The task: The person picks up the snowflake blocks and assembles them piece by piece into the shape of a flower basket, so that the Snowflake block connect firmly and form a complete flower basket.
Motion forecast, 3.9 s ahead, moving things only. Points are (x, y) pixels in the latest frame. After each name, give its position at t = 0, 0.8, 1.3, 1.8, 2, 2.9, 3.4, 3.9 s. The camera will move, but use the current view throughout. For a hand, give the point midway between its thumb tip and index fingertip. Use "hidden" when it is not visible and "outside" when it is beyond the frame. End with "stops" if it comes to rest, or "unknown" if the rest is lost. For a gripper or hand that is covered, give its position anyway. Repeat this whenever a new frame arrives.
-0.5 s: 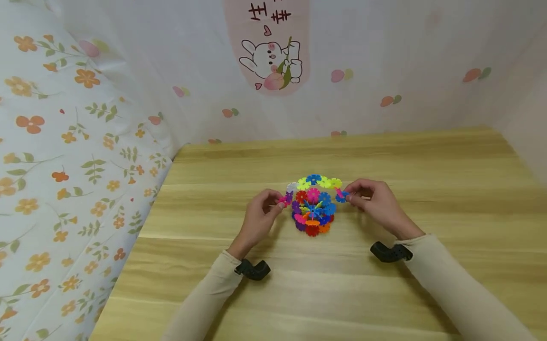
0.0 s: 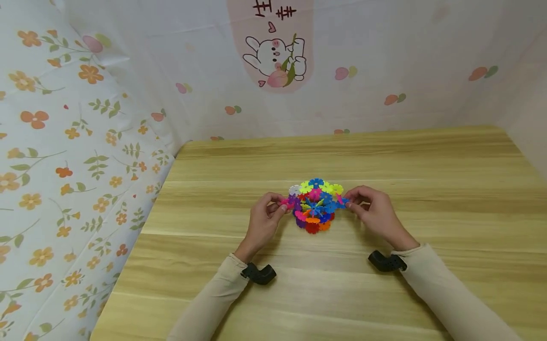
snowflake block arch handle: (316, 183) (315, 183) (314, 187) (315, 187) (314, 186) (315, 186) (322, 151) hidden
multicolored snowflake block basket body: (314, 211) (314, 211) (314, 211) (314, 211) (314, 211) (315, 211) (322, 178) hidden
left hand: (288, 204) (288, 200) (290, 202) (291, 203) (291, 202) (300, 211) (312, 179) unknown
right hand: (349, 203) (346, 203) (346, 204) (345, 203) (344, 204) (337, 207) (341, 177) unknown

